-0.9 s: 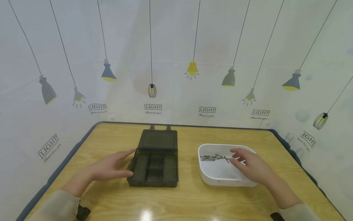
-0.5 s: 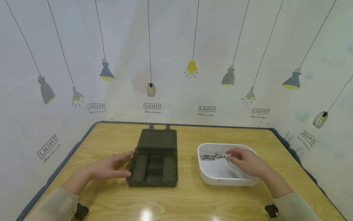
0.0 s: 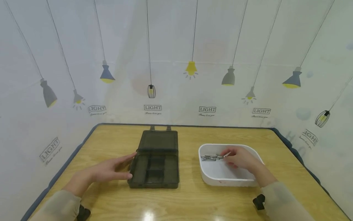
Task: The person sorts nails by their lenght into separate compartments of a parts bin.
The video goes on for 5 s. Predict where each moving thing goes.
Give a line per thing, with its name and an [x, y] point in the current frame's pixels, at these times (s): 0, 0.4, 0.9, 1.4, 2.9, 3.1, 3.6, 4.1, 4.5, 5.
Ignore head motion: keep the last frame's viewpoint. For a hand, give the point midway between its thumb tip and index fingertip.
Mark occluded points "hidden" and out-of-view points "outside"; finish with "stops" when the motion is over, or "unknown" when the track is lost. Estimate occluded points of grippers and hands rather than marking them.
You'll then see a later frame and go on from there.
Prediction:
long steel nail: hidden hidden hidden hidden [200, 145] [188, 144] [164, 150] [155, 152] [148, 154] [144, 157]
right hand: [220, 156] [213, 158] [212, 159] [213, 160] [202, 147] [190, 148] [166, 151] [157, 154] [150, 157] [146, 160]

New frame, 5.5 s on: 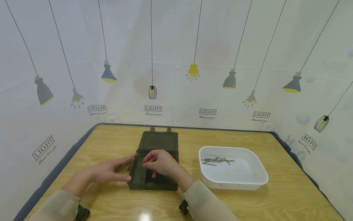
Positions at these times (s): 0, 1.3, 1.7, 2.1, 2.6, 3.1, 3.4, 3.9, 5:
right hand: [145, 162] [212, 149] [213, 157] [212, 162] [211, 163] [211, 164] [212, 163] [213, 161] [206, 145]

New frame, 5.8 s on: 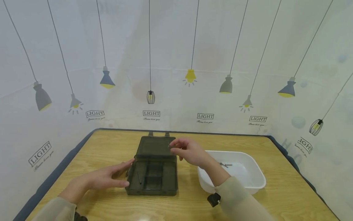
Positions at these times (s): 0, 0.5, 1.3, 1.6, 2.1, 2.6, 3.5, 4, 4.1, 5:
long steel nail: [169, 146] [152, 160] [141, 175] [141, 179] stops
right hand: [171, 148] [154, 157] [144, 166] [144, 166] [165, 155] [204, 155] [208, 165] [209, 167] stops

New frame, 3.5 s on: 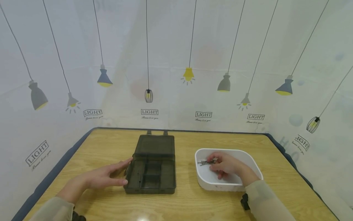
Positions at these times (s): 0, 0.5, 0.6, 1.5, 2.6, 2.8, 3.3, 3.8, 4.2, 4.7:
long steel nail: hidden hidden hidden hidden hidden hidden [209, 160] [202, 155] [185, 155] [164, 153]
right hand: [207, 163] [208, 165] [208, 165] [208, 166] [209, 167] [208, 167] [206, 159] [201, 153] [184, 153] [164, 152]

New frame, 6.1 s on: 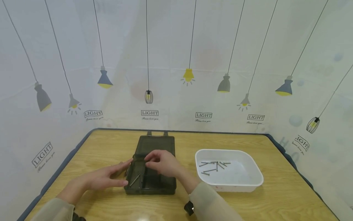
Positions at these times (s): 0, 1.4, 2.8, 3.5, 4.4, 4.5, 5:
long steel nail: hidden hidden hidden [209, 164] [190, 149] [186, 148] [166, 150]
right hand: [148, 161] [209, 169] [210, 169] [209, 165] [190, 150] [185, 150] [166, 149]

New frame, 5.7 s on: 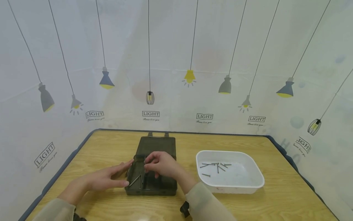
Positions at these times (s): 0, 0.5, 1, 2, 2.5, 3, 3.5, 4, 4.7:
long steel nail: [145, 167] [142, 174] [137, 183] stops
steel nail: [218, 168] [218, 168] [218, 168] [218, 168] [218, 170] [217, 170] [217, 168] [216, 168] [212, 162]
right hand: [147, 163] [144, 165] [155, 162] [216, 165] [216, 168] [216, 168] [216, 168] [215, 167] [211, 159]

